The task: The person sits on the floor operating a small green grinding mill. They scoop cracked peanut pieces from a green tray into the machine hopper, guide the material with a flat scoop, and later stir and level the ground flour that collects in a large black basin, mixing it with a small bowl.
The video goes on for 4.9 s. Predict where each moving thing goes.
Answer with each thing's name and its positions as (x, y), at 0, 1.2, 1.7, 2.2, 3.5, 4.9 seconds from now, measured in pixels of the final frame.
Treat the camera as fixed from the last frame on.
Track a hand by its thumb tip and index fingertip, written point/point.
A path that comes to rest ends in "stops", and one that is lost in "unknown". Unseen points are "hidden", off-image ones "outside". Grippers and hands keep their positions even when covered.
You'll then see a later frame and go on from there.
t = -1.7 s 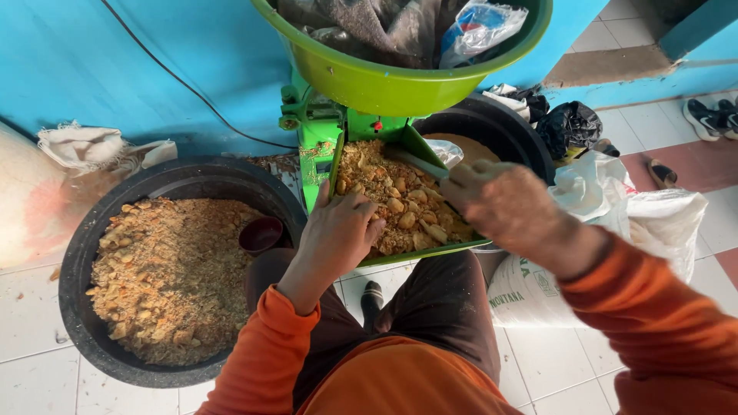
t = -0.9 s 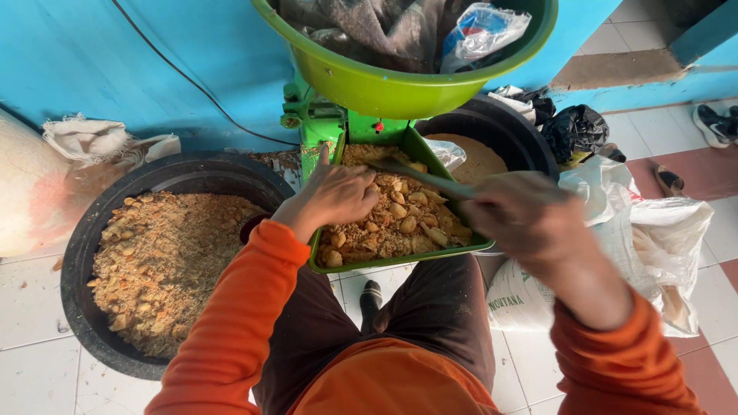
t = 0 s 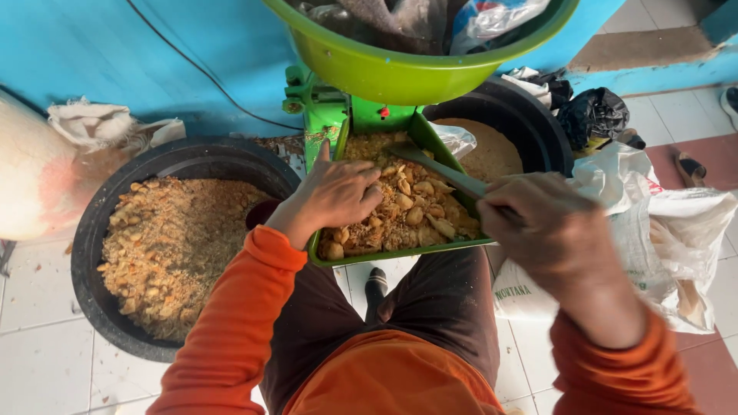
long flat wooden spatula: (455, 178) (458, 176) (470, 186) (451, 187) (437, 189) (440, 189)
left hand: (375, 188)/(373, 173) (383, 189)/(377, 192) (381, 137)/(377, 144) (358, 169)/(359, 175) (342, 166)/(340, 177) (366, 153)/(369, 157)
right hand: (484, 201)/(492, 207) (476, 184)/(497, 185) (499, 208)/(522, 204) (474, 217)/(490, 220) (458, 209)/(474, 211) (462, 219)/(472, 223)

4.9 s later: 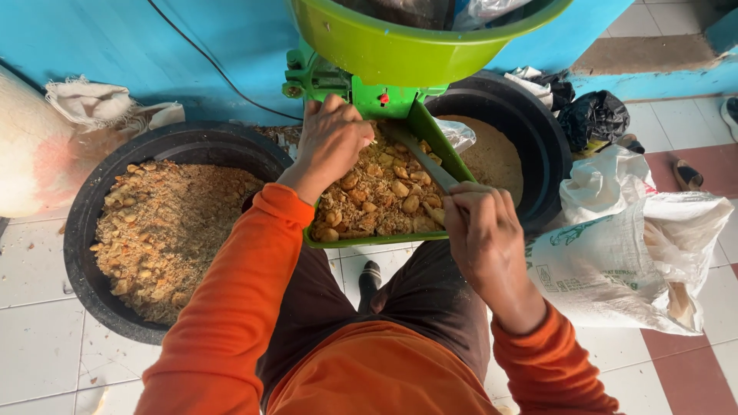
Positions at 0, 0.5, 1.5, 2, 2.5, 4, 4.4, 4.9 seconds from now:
long flat wooden spatula: (436, 172) (444, 179) (429, 178) (422, 168) (434, 174) (400, 176) (449, 172) (433, 176)
left hand: (364, 140)/(367, 144) (361, 127)/(358, 135) (336, 147)/(331, 162) (366, 159)/(356, 167) (366, 169)/(355, 172) (360, 171)/(338, 178) (364, 174)/(363, 167) (366, 178)/(363, 159)
right hand: (456, 203)/(466, 206) (470, 215)/(482, 218) (454, 206)/(464, 211) (440, 196)/(449, 198) (453, 208)/(461, 213) (414, 210)/(424, 212) (482, 207)/(497, 207) (455, 205)/(469, 205)

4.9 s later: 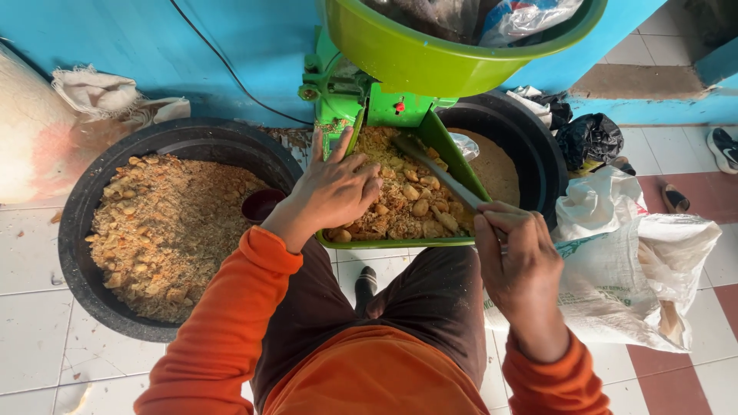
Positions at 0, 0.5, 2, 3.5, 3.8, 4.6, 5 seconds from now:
long flat wooden spatula: (451, 183) (412, 186) (431, 179) (421, 179) (420, 171) (430, 171) (428, 172)
right hand: (470, 213)/(486, 213) (423, 223)/(430, 226) (436, 215)/(444, 210) (432, 215)/(438, 206) (421, 202)/(426, 192) (431, 203)/(434, 191) (429, 203)/(433, 191)

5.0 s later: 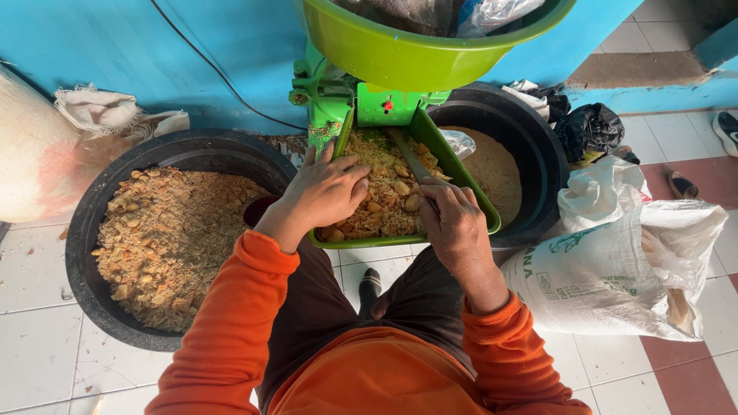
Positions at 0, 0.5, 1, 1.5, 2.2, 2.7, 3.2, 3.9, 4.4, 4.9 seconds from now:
long flat wooden spatula: (420, 172) (436, 179) (429, 173) (412, 172) (465, 174) (485, 174) (469, 178) (448, 173) (432, 173) (435, 170)
left hand: (363, 184)/(364, 169) (363, 183)/(364, 166) (362, 183)/(364, 168) (363, 188)/(365, 169) (368, 186)/(372, 167) (384, 178)/(374, 178) (380, 182)/(375, 168) (379, 183)/(376, 167) (377, 181)/(377, 168) (377, 174)/(376, 169)
right hand: (422, 202)/(425, 190) (460, 216)/(463, 208) (442, 201)/(450, 198) (413, 201)/(418, 193) (491, 202)/(499, 195) (518, 203)/(531, 191) (496, 210)/(513, 203) (467, 206)/(478, 203) (440, 204)/(445, 201) (440, 200)/(443, 191)

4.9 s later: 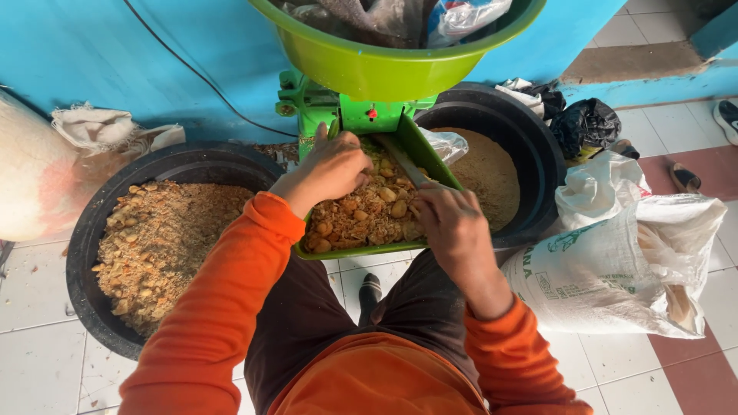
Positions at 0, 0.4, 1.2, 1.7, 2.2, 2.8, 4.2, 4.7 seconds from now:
long flat wooden spatula: (416, 176) (497, 205) (424, 187) (401, 179) (403, 181) (385, 186) (433, 180) (416, 176)
left hand: (364, 181)/(363, 176) (370, 161)/(361, 168) (367, 167)/(338, 184) (362, 174)/(341, 176) (354, 185)/(337, 190) (355, 186)/(337, 191) (366, 169)/(333, 197) (367, 175)/(332, 201)
right hand: (422, 205)/(425, 196) (559, 235)/(576, 226) (449, 224)/(453, 221) (407, 207)/(411, 202) (438, 202)/(444, 194) (398, 222)/(403, 215) (467, 213)/(468, 207) (428, 207)/(429, 197)

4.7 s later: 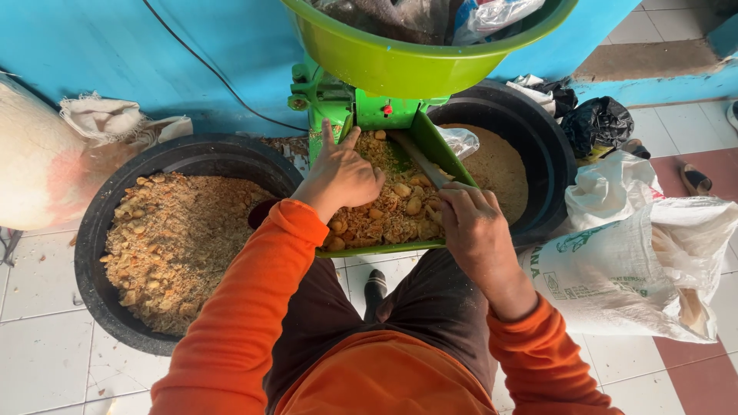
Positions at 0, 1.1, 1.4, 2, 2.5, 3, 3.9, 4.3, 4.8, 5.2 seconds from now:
long flat wooden spatula: (432, 174) (424, 182) (428, 178) (478, 178) (492, 176) (438, 172) (432, 184) (413, 190) (435, 176) (426, 182)
left hand: (380, 171)/(344, 197) (373, 178)/(348, 198) (372, 180)/(346, 200) (389, 193)/(396, 174) (390, 195)/(385, 181) (376, 183)/(351, 200) (375, 189)/(350, 189) (376, 188)/(354, 201) (376, 179)/(351, 199) (367, 188)/(347, 200)
right hand: (444, 206)/(445, 196) (439, 212)/(440, 202) (442, 208)/(444, 200) (517, 205)/(516, 196) (537, 199)/(533, 186) (453, 202)/(452, 193) (460, 208)/(462, 196) (434, 231)/(435, 218) (461, 209)/(463, 201) (451, 209)/(451, 199)

